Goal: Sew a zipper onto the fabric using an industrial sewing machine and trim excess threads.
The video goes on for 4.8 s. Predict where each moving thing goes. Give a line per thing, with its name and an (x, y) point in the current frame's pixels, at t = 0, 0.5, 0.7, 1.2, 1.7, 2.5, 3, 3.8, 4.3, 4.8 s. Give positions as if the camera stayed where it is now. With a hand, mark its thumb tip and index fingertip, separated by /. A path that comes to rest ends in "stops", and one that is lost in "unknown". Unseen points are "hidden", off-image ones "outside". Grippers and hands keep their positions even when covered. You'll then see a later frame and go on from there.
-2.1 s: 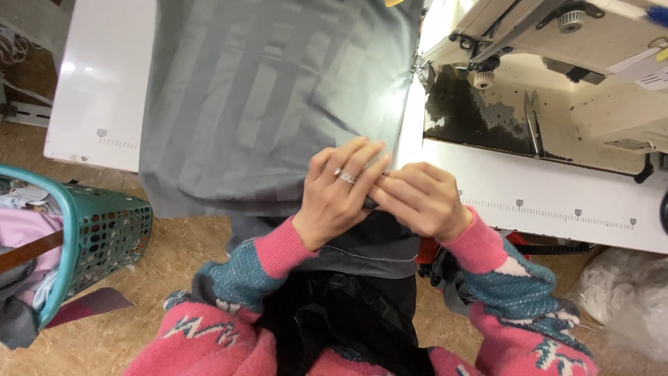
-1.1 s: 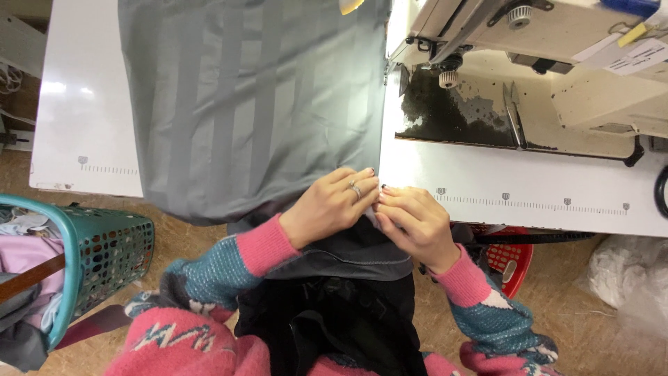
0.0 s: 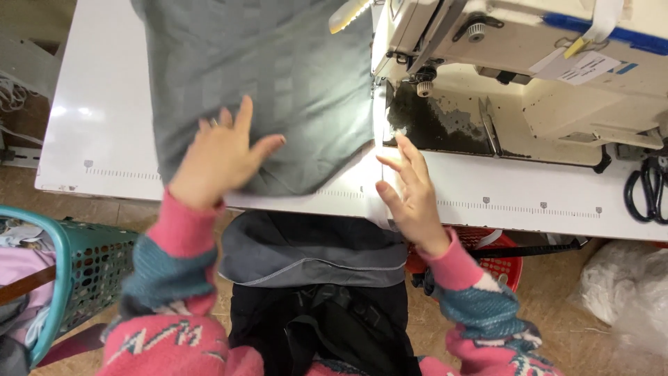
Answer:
gray striped fabric piece: (266, 84) (257, 74) (245, 70) (255, 58) (285, 90) (256, 80) (266, 70) (279, 50) (285, 52) (285, 59)
white zipper tape: (374, 188) (337, 234) (350, 211) (382, 182) (382, 182) (382, 182) (391, 172) (365, 190) (358, 203) (400, 139)
large black scissors: (647, 188) (647, 188) (647, 188) (647, 188) (666, 190) (460, 134) (440, 119) (474, 159) (497, 135) (497, 135)
left hand: (282, 138)/(246, 101) (311, 146)/(339, 130) (302, 103)/(323, 83) (321, 85)/(328, 99) (364, 178)/(374, 180) (384, 120)/(332, 56) (393, 147)/(351, 59) (360, 183)/(347, 88) (356, 199)/(354, 115) (364, 106)/(370, 87)
right hand: (376, 179)/(378, 156) (298, 304)/(293, 303) (328, 275)/(321, 270) (489, 236)/(492, 241) (652, 180)/(666, 174) (443, 127)/(439, 156) (434, 128)/(448, 141) (459, 166)/(482, 147) (353, 210)/(367, 204) (395, 117)/(392, 114)

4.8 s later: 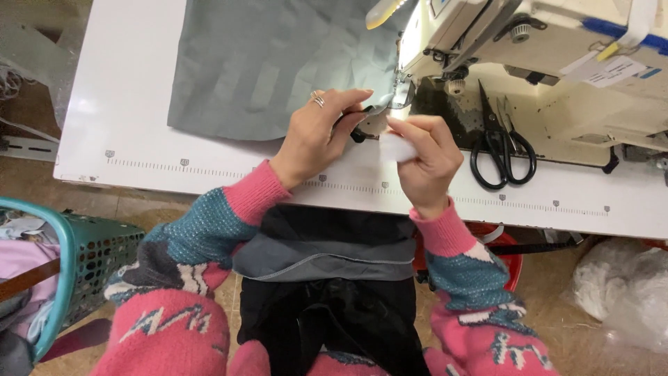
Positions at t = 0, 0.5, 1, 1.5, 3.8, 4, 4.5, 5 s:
gray striped fabric piece: (282, 63) (278, 58) (276, 55) (277, 57) (313, 40) (301, 43) (308, 36) (308, 36)
white zipper tape: (397, 147) (391, 131) (400, 133) (388, 154) (388, 144) (391, 146) (397, 202) (419, 245)
left hand: (361, 112)/(367, 94) (361, 108)/(367, 100) (380, 100)/(373, 100) (382, 133)/(372, 131) (336, 42)/outside (286, 43)/(262, 8) (397, 213)/(395, 210) (416, 234)/(415, 234)
right hand: (391, 124)/(389, 121) (387, 105)/(383, 104) (393, 102)/(389, 103) (395, 126)/(385, 130) (376, 146)/(389, 139) (382, 147)/(393, 138) (414, 205)/(408, 185) (425, 233)/(422, 226)

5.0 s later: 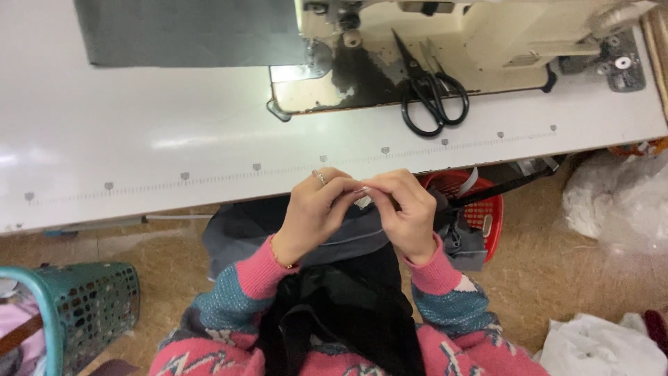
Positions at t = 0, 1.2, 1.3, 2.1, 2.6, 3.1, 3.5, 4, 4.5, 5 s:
white zipper tape: (363, 198) (365, 170) (349, 168) (347, 169) (358, 182) (335, 204) (331, 206) (336, 190) stops
metal zipper slider: hidden hidden hidden hidden (472, 144) (338, 191) (330, 185) (334, 175) (335, 179) (335, 182)
left hand: (360, 188)/(359, 189) (351, 173)/(351, 174) (332, 158)/(333, 158) (334, 156)/(336, 153) (358, 177)/(363, 171) (332, 189)/(338, 192) (331, 183)/(337, 194) (327, 185)/(334, 169) (327, 187)/(337, 170) (329, 190)/(338, 174)
right hand: (365, 185)/(361, 178) (452, 175)/(453, 161) (576, 115)/(578, 110) (631, 17)/(636, 15) (483, 133)/(491, 130) (345, 178)/(344, 186) (333, 179)/(332, 175) (345, 166)/(340, 167) (345, 167)/(340, 170) (343, 171)/(340, 175)

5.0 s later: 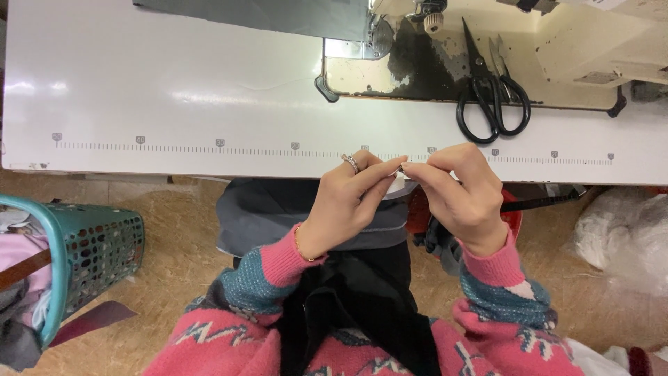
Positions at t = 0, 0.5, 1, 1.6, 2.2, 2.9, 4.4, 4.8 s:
white zipper tape: (399, 182) (393, 180) (404, 175) (397, 178) (399, 176) (395, 180) (373, 177) (323, 206)
metal zipper slider: (401, 168) (398, 171) (391, 176) (385, 177) (385, 183) (381, 192) (372, 184) (402, 230)
left hand: (388, 175)/(403, 160) (388, 176)/(380, 142) (382, 176)/(381, 159) (381, 177)/(387, 160) (380, 180)/(387, 162) (380, 182)/(388, 174) (370, 186)/(377, 169) (240, 164)/(260, 172)
right hand: (412, 158)/(407, 162) (400, 172)/(410, 155) (396, 173)/(399, 173) (391, 179)/(394, 184) (394, 178)/(396, 184) (388, 181)/(392, 188) (376, 183)/(377, 193) (395, 239)/(408, 236)

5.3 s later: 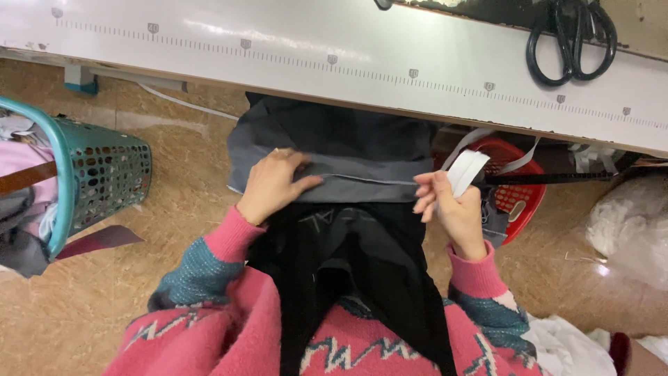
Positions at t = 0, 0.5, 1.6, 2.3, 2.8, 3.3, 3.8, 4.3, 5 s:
gray striped fabric piece: (339, 162) (334, 158) (316, 186) (348, 151) (354, 156) (144, 56) (327, 99) (347, 88) (349, 80)
white zipper tape: (466, 170) (416, 156) (386, 157) (475, 162) (466, 176) (250, 112) (407, 125) (426, 112) (415, 104)
left hand: (322, 182)/(311, 163) (302, 205)/(301, 185) (338, 185)/(325, 173) (281, 94)/(275, 52) (289, 118)/(297, 102) outside (409, 0)/(401, 1) outside outside
right hand: (433, 173)/(416, 180) (416, 176)/(415, 162) (341, 190)/(350, 151) (401, 181)/(418, 158) (408, 172)/(421, 153) (221, 145)/(235, 145) (380, 121)/(427, 152) (397, 115)/(400, 111) (393, 110)/(393, 103)

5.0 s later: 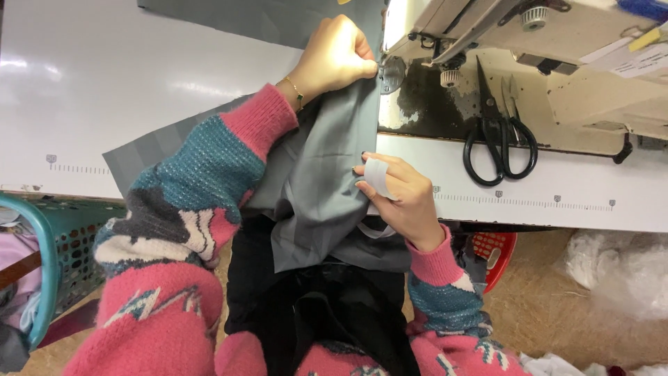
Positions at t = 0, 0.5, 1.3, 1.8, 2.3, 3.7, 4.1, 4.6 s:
gray striped fabric piece: (318, 162) (311, 157) (288, 165) (271, 163) (239, 169) (200, 151) (224, 139) (228, 134)
white zipper tape: (378, 175) (383, 144) (388, 155) (419, 170) outside (332, 211) (409, 220) (408, 165)
left hand: (368, 69)/(367, 69) (368, 24)/(368, 22) (259, 231)/(247, 167) (206, 157)/(145, 108) (115, 33)/(133, 43) (291, 243)/(302, 250) (355, 230)/(362, 229) (348, 222)/(364, 220)
right hand: (359, 182)/(360, 175) (364, 158)/(365, 150) (368, 164)/(368, 150) (385, 178)/(404, 149) outside (311, 208)/(307, 202) (372, 231)/(380, 218) (422, 135)/(413, 136)

